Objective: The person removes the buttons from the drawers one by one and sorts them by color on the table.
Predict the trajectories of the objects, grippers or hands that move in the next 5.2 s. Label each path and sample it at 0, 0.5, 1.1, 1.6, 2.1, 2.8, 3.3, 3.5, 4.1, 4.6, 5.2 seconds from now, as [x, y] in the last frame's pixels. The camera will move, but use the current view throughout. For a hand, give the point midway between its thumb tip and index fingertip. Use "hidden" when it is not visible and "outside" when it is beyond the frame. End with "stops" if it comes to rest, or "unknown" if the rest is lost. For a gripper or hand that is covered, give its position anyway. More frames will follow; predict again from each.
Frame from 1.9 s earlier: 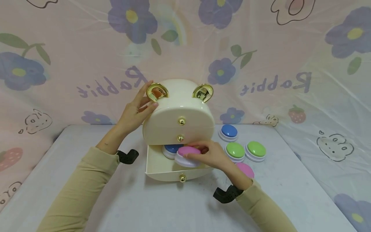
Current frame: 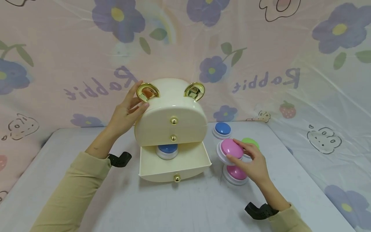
pink button with white base: [230, 150] [243, 154] [255, 159] [260, 163] [260, 166] stops
right hand: [234, 149] [247, 152] [260, 157] [264, 160] [264, 164] [256, 155] [233, 148] [224, 147] [195, 147] [176, 154] [165, 153]

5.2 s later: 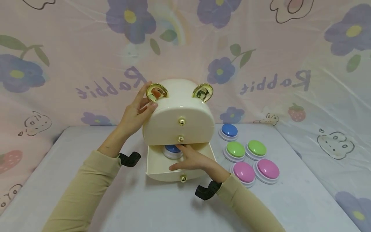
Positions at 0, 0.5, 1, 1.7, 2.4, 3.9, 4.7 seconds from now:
blue button with white base: [173, 150] [170, 153] [175, 162] [185, 158] [197, 148] [234, 136] [242, 127]
right hand: [172, 153] [173, 155] [174, 164] [183, 157] [196, 145] [234, 132] [244, 123]

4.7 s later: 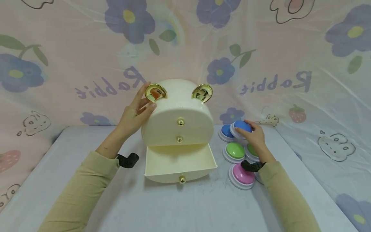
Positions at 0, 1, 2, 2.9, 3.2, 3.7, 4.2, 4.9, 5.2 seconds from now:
blue button with white base: [242, 128] [248, 131] stops
right hand: [243, 123] [252, 127] [250, 125] [236, 131] [231, 136] [219, 149] [204, 164] [187, 183] [185, 185]

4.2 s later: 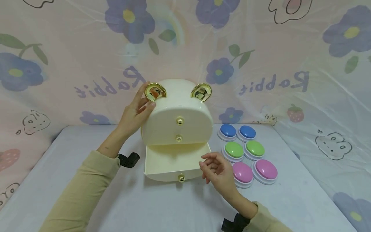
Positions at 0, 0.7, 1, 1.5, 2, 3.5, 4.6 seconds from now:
cream drawer with gold knob: [179, 164] [179, 164] [179, 164] [179, 164] [179, 161] [176, 150] [176, 148]
right hand: [203, 163] [186, 182] [184, 184] [182, 183] [180, 177] [178, 154] [178, 155]

